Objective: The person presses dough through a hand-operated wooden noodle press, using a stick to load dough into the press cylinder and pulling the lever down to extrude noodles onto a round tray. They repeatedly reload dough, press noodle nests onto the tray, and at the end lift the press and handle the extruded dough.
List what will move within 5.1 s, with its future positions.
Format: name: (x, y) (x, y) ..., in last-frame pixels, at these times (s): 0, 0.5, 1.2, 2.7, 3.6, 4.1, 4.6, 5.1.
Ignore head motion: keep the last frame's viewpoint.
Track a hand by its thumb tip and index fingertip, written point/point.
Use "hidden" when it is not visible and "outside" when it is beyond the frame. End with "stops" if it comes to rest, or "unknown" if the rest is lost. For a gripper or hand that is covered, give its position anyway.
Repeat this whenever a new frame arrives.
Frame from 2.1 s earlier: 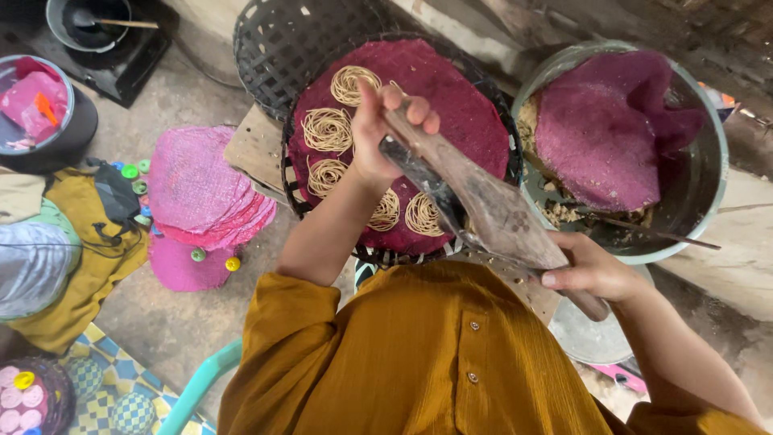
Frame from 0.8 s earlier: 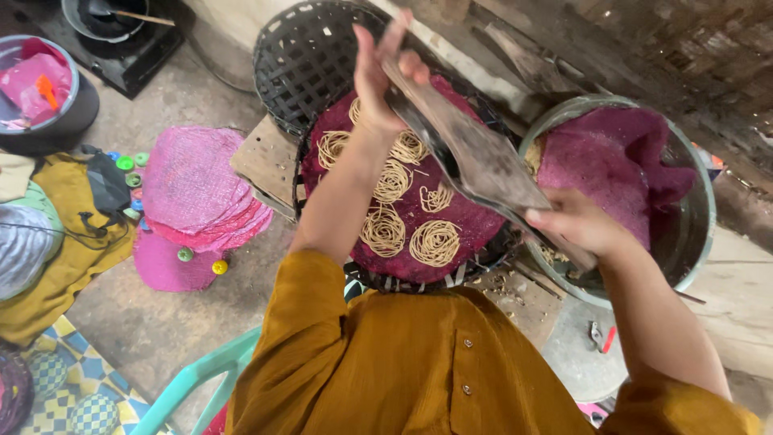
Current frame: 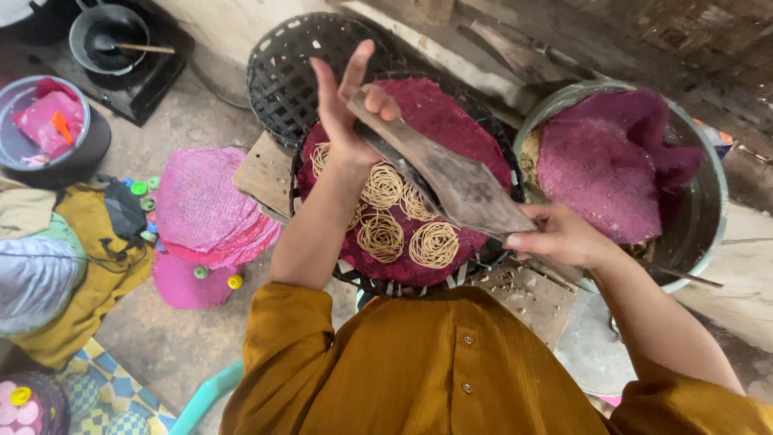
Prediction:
wooden press handle with white plunger: (465, 191) (482, 178) (528, 184) (516, 194) (291, 210) (308, 227) (659, 212) outside
dark wooden press handle with cylinder: (423, 191) (444, 175) (489, 183) (484, 191) (337, 235) (344, 242) (586, 230) (552, 208)
round woven tray with magenta liner: (407, 181) (407, 181) (407, 181) (407, 181) (405, 182) (426, 172) (414, 171) (414, 171)
left hand: (308, 67)/(367, 46) (344, 42)/(411, 20) (403, 47)/(455, 35) (415, 56)/(470, 44) (354, 203)/(338, 168) (345, 228)/(358, 208) (564, 229)/(561, 221) (559, 231)/(571, 206)
right hand: (511, 242)/(500, 223) (530, 226)/(511, 203) (573, 217)/(564, 240) (551, 239)/(551, 230) (511, 191)/(508, 189) (475, 267)/(462, 265) (639, 208)/(664, 189) outside

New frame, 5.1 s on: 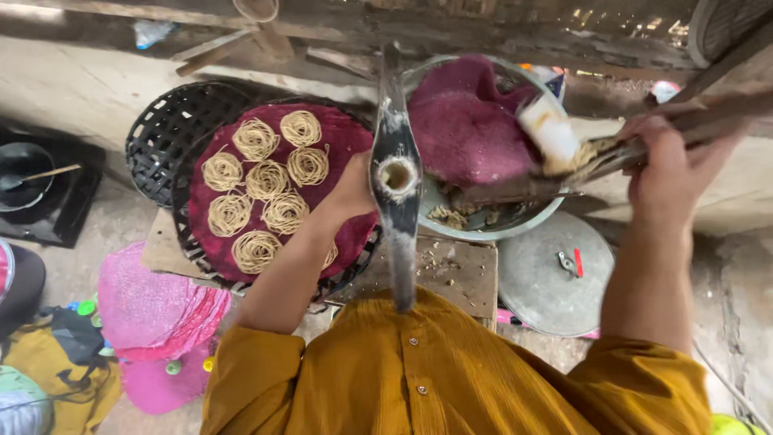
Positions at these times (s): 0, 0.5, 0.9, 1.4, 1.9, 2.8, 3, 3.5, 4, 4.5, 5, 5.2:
wooden press handle with white plunger: (586, 157) (454, 144) (442, 153) (439, 154) (435, 161) (416, 172) (418, 169) (416, 171) (414, 180) (408, 186) stops
dark wooden press handle with cylinder: (396, 176) (327, 154) (340, 168) (343, 169) (341, 180) (322, 197) (324, 193) (323, 197) (317, 205) (308, 213) stops
long wooden dough stick: hidden hidden (520, 198) (513, 206) (496, 214) (515, 194) (487, 205) (495, 198) (493, 213) (516, 200) (491, 213) (494, 213)
lump of beige dough: hidden hidden hidden hidden hidden (463, 212) (455, 211) (454, 211) (449, 215) (467, 221) (445, 221) (446, 222)
left hand: (412, 194)/(411, 169) (382, 170)/(374, 140) (393, 181)/(383, 156) (394, 183)/(386, 158) (392, 193)/(382, 166) (376, 206)/(367, 178) (378, 203)/(368, 176) (376, 205)/(367, 178) (371, 214)/(362, 186) (364, 219)/(354, 192) (370, 220)/(361, 194) (367, 221)/(359, 196)
right hand: (652, 125)/(699, 100) (509, 204)/(502, 188) (515, 209)/(519, 208) (521, 221)/(509, 222) (482, 230)/(476, 228) (513, 204)/(512, 204) (485, 218)/(489, 218) (499, 211)/(500, 208) (493, 223)/(488, 226) (521, 212)/(520, 215) (493, 224)/(484, 222) (489, 223)/(488, 223)

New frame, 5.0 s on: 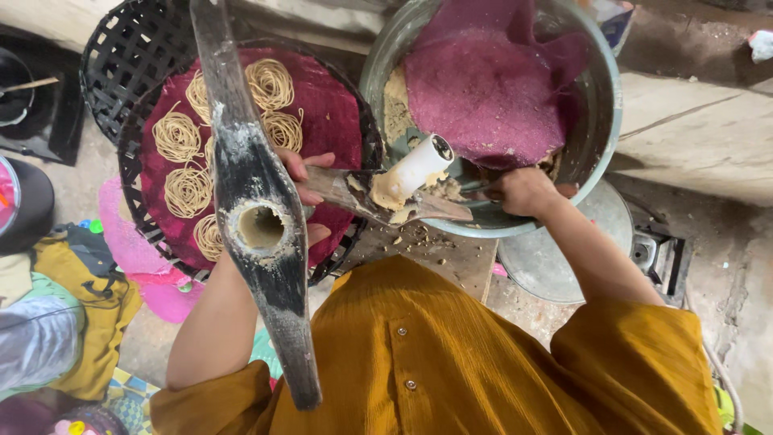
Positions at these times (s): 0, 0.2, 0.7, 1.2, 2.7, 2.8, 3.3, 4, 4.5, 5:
wooden press handle with white plunger: (386, 196) (385, 197) (392, 211) (406, 217) (422, 182) (425, 188) (421, 187) (424, 189) (425, 182) (408, 196)
dark wooden press handle with cylinder: (260, 227) (257, 228) (351, 179) (423, 157) (405, 110) (412, 116) (420, 115) (440, 125) (406, 100) (423, 126)
long wooden dough stick: (495, 195) (498, 195) (565, 174) (554, 123) (552, 120) (564, 114) (531, 112) (539, 107) (568, 104) (524, 116)
lump of beige dough: (444, 188) (446, 190) (480, 164) (444, 159) (383, 117) (389, 120) (406, 115) (425, 132) (386, 108) (404, 137)
left hand: (334, 230)/(320, 207) (330, 231)/(317, 208) (363, 200)/(356, 181) (417, 170)/(414, 142) (406, 109)/(404, 87) (413, 112)/(411, 91) (417, 127)/(411, 100) (428, 134)/(428, 100) (402, 105)/(403, 89) (417, 138)/(413, 109)
right hand: (498, 198)/(489, 194) (494, 198)/(494, 195) (577, 190)/(556, 171) (556, 144)/(528, 119) (573, 127)/(600, 98) (564, 131)/(589, 101) (503, 138)/(516, 109) (466, 137)/(482, 120) (554, 124)/(578, 99) (451, 144)/(471, 126)

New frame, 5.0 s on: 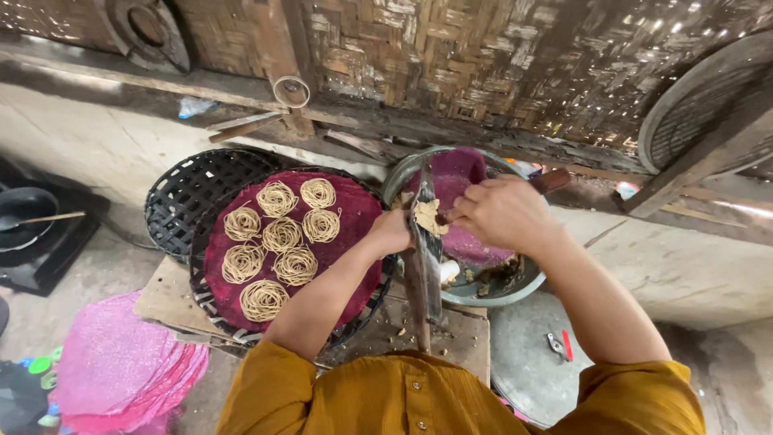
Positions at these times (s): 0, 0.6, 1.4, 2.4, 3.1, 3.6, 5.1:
wooden press handle with white plunger: (417, 284) (432, 262) (393, 246) (370, 243) (470, 233) (492, 244) (401, 236)
dark wooden press handle with cylinder: (426, 230) (426, 211) (326, 177) (351, 254) (437, 240) (464, 250) (379, 261)
long wooden dough stick: (501, 199) (497, 243) (489, 268) hidden hidden hidden hidden
lump of beige dough: (428, 216) (427, 195) (326, 176) hidden hidden hidden hidden
left hand: (424, 236)/(418, 220) (426, 205)/(420, 193) (363, 202)/(365, 173) (355, 266)/(356, 241) (445, 161)/(394, 143) (465, 168)/(416, 150) (288, 159)/(319, 162)
right hand: (459, 218)/(470, 209) (475, 232)/(485, 223) (492, 259)/(500, 243) (369, 300)/(376, 235) (485, 298)/(460, 280) (504, 302)/(487, 290) (450, 271)/(436, 284)

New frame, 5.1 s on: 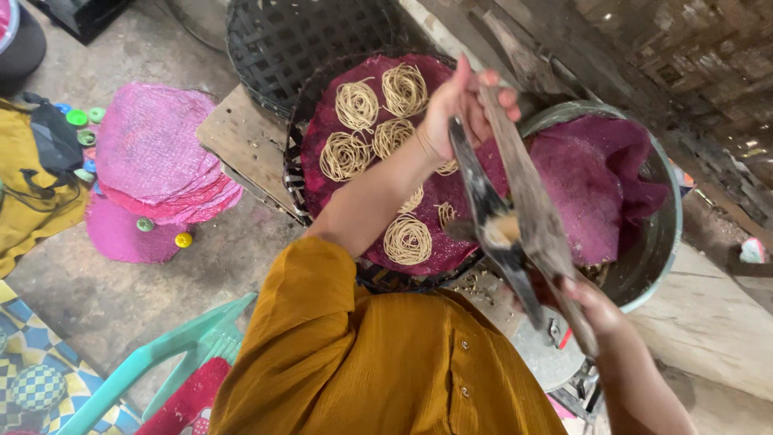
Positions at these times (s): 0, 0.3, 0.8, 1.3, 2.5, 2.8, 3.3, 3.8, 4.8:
wooden press handle with white plunger: (537, 217) (541, 210) (526, 216) (521, 220) (544, 149) (561, 156) (540, 178) (530, 174) (605, 155)
dark wooden press handle with cylinder: (495, 230) (493, 216) (483, 214) (486, 215) (506, 152) (519, 153) (504, 173) (499, 172) (575, 158)
left hand: (460, 53)/(496, 79) (448, 25)/(489, 64) (434, 26)/(470, 66) (460, 52)/(481, 95) outside outside outside/(511, 3) (540, 113)/(529, 118) (508, 112)/(497, 129)
right hand: (566, 280)/(524, 266) (567, 290)/(534, 264) (551, 298)/(527, 274) (535, 285)/(522, 259) (562, 209)/(550, 212) (574, 213)/(568, 205) (555, 231)/(549, 225) (551, 229)/(546, 211) (594, 217)/(576, 214)

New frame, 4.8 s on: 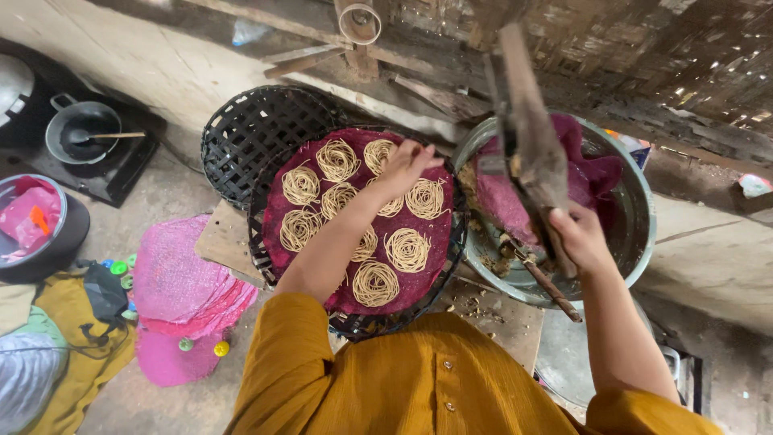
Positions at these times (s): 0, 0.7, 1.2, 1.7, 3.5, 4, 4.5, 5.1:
wooden press handle with white plunger: (537, 151) (571, 220) (556, 212) hidden hidden hidden hidden hidden
dark wooden press handle with cylinder: (513, 163) (554, 243) (545, 254) hidden hidden hidden hidden hidden
round pink mesh sheet: (187, 268) (187, 268) (187, 268) (187, 268) (143, 258) (151, 273) (131, 257) (87, 279)
left hand: (433, 147)/(438, 163) (181, 206)/(225, 182) (116, 422)/(144, 379) (132, 330)/(141, 326) (155, 267)/(152, 258) (151, 268)/(150, 259) (118, 267)/(99, 241) (19, 276)/outside
right hand: (551, 209)/(540, 211) (560, 244)/(546, 245) (529, 241)/(541, 222) (451, 325)/(448, 311) (333, 315)/(337, 282) (332, 317)/(327, 278) (328, 335)/(320, 296) (291, 318)/(285, 297)

